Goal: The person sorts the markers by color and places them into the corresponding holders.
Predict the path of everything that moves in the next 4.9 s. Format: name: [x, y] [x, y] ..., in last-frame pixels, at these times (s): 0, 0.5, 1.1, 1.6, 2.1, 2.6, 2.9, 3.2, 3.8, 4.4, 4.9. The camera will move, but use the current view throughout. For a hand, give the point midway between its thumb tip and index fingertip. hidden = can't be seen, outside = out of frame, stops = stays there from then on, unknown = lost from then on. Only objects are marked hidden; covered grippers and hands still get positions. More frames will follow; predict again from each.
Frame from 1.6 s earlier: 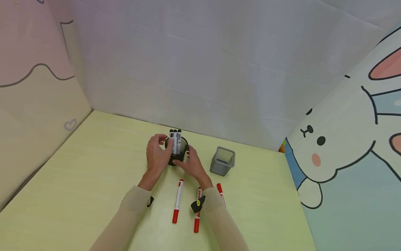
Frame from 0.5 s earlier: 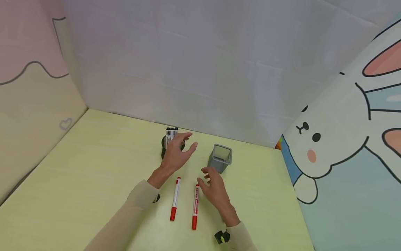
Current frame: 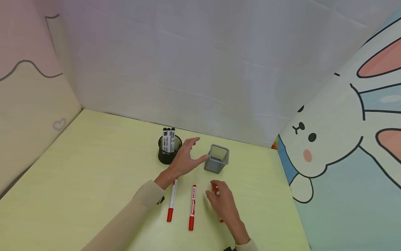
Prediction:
red-capped white marker: [217, 195] [217, 195] [217, 195] [220, 198] [218, 197] [217, 197] [218, 197] [218, 199] [222, 195] [227, 176] [231, 162]
left hand: [203, 148] [206, 153] [210, 155] [211, 155] [213, 156] stops
right hand: [207, 187] [214, 196] [216, 200] [215, 201] [215, 199] [214, 200] [213, 202] [214, 206] [215, 198] [220, 180] [225, 163]

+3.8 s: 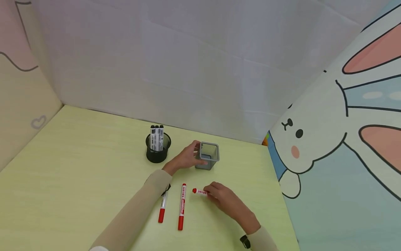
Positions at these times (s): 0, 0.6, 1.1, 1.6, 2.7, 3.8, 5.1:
red-capped white marker: [206, 192] [211, 174] [215, 160] [218, 147] [202, 148] [203, 155] [204, 156]
right hand: [204, 196] [208, 177] [213, 160] [217, 145] [200, 147] [200, 156] [199, 176]

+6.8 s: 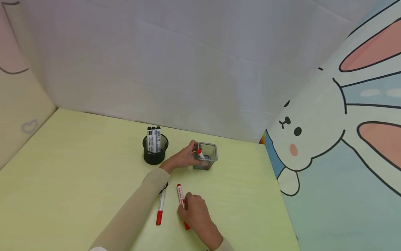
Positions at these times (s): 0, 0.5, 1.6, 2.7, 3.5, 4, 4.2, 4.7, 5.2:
red-capped white marker: [202, 157] [198, 157] [191, 160] stops
red-capped white marker: [183, 206] [191, 200] [208, 174] [210, 144] [194, 149] [190, 153] stops
gray square mesh pen holder: [205, 156] [201, 155] [194, 159] stops
left hand: [201, 155] [199, 154] [191, 158] stops
right hand: [182, 206] [189, 199] [206, 173] [209, 144] [192, 149] [188, 154] [189, 155] [189, 158] [189, 154]

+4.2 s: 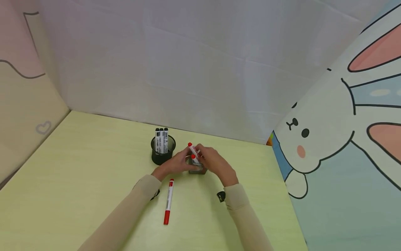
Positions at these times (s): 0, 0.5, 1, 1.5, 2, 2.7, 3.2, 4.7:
right hand: [195, 156] [196, 159] [196, 155] [198, 152] [201, 160] [192, 176] [180, 186] [171, 198]

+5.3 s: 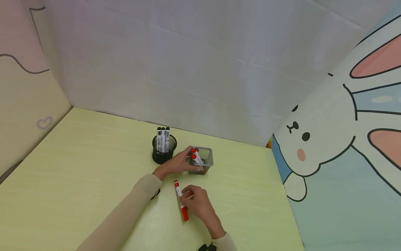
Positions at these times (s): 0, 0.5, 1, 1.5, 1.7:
red-capped white marker: [181, 200] [187, 202] [202, 193] [212, 174] [214, 166]
right hand: [179, 197] [185, 198] [200, 187] [212, 171] [214, 163]

